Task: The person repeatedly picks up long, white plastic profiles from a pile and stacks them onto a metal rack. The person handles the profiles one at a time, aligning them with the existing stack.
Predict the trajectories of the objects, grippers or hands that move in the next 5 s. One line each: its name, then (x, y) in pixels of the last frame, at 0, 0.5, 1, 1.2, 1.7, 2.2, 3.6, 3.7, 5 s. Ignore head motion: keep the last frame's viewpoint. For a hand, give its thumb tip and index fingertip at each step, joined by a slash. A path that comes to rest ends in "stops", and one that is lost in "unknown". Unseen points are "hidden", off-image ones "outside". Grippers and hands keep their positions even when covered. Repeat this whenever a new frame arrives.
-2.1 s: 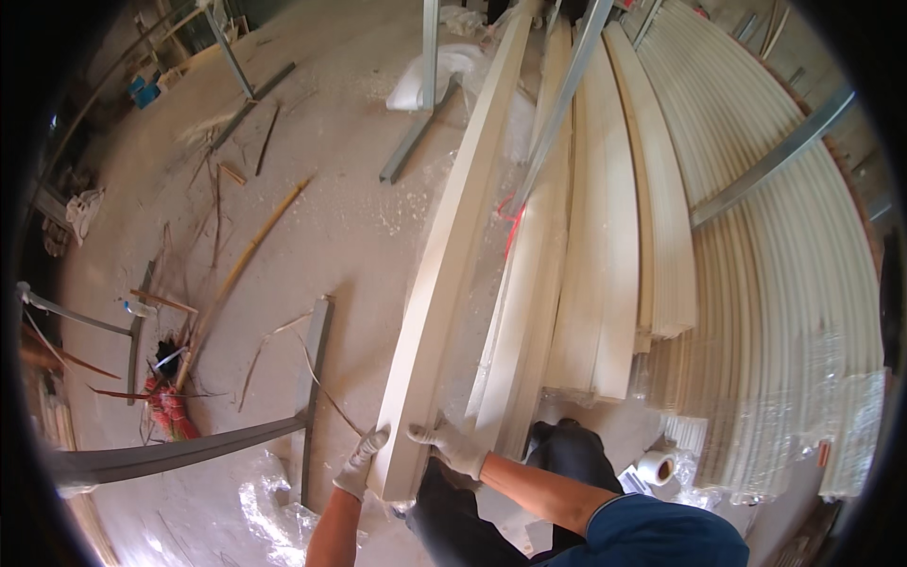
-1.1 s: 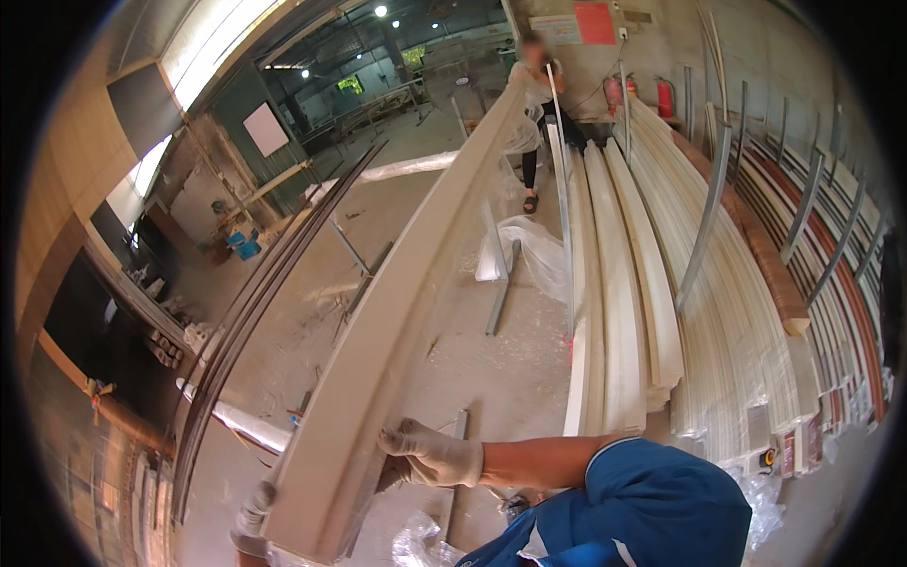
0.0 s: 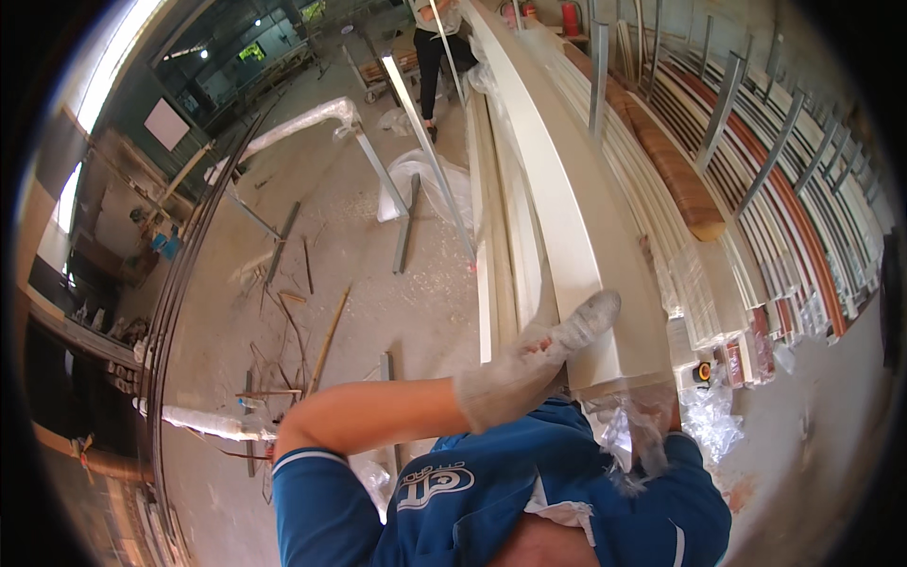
long white plastic profile bundle: (556, 177) (524, 174) (542, 222) (538, 202) (541, 214) (538, 199) (549, 246) (548, 245) (547, 212)
left hand: (573, 318)/(598, 299) (567, 336)/(552, 322) (553, 347)/(536, 340) (557, 340)/(536, 334) (559, 341)/(535, 332) (579, 345)/(546, 332) (515, 377)/(512, 382) (510, 381)/(507, 386) (478, 419)/(476, 421)
right hand: (637, 238)/(597, 228) (572, 308)/(562, 311) (556, 316)/(552, 326) (558, 314)/(559, 324) (560, 321)/(557, 336) (581, 320)/(572, 334) (601, 357)/(581, 355) (599, 354)/(581, 351) (583, 354)/(573, 350)

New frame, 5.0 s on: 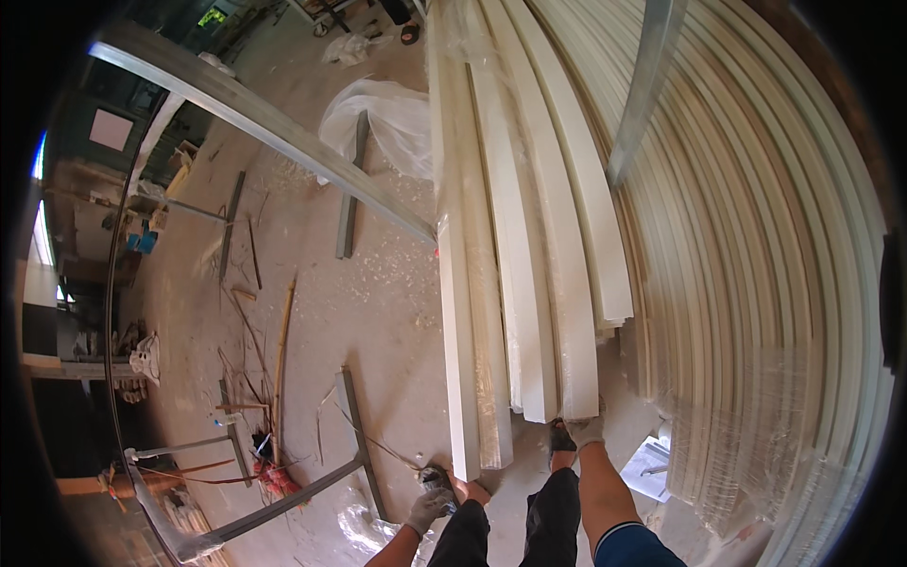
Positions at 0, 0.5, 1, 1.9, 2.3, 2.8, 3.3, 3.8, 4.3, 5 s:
long white plastic profile bundle: (551, 206) (535, 298) (507, 262) stops
left hand: (447, 495)/(448, 489) (461, 502)/(465, 494) (414, 530)/(417, 527) (192, 523)/(187, 515) (186, 514)/(176, 505) (187, 511)/(184, 508) (189, 501)/(187, 502) (186, 505)/(185, 506) (185, 501)/(184, 500) outside
right hand: (600, 395)/(586, 388) (611, 393)/(593, 386) (627, 416)/(622, 421) (536, 517)/(546, 501) outside outside/(580, 563) outside outside outside outside

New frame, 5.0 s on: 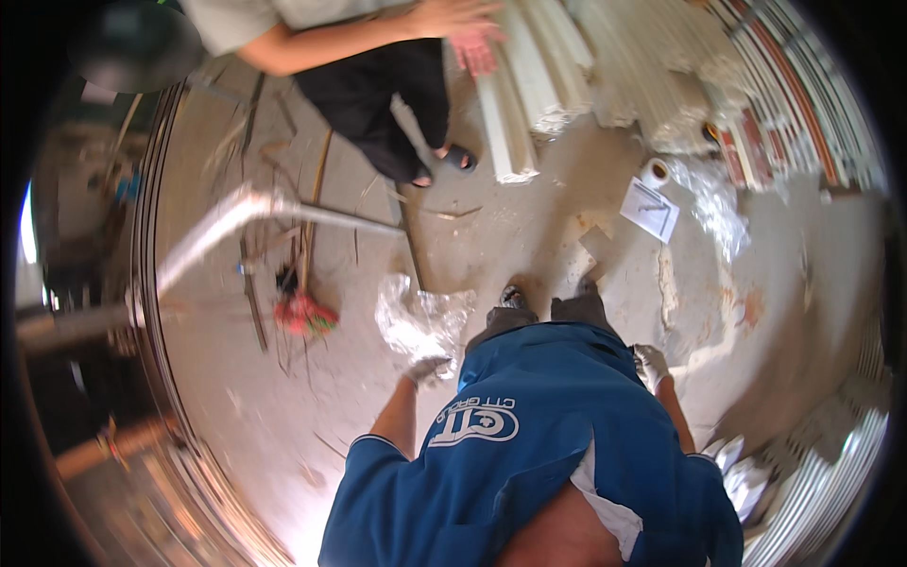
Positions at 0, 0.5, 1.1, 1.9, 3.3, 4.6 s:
left hand: (447, 356)/(451, 360) (481, 398)/(478, 389) (541, 416)/(527, 394) (504, 511)/(523, 468) (548, 487)/(568, 476) (559, 494)/(577, 483)
right hand: (635, 344)/(634, 350) (696, 291)/(691, 290) (671, 382)/(669, 383) (540, 454)/(541, 459) (559, 429)/(557, 435) (583, 414)/(582, 413)

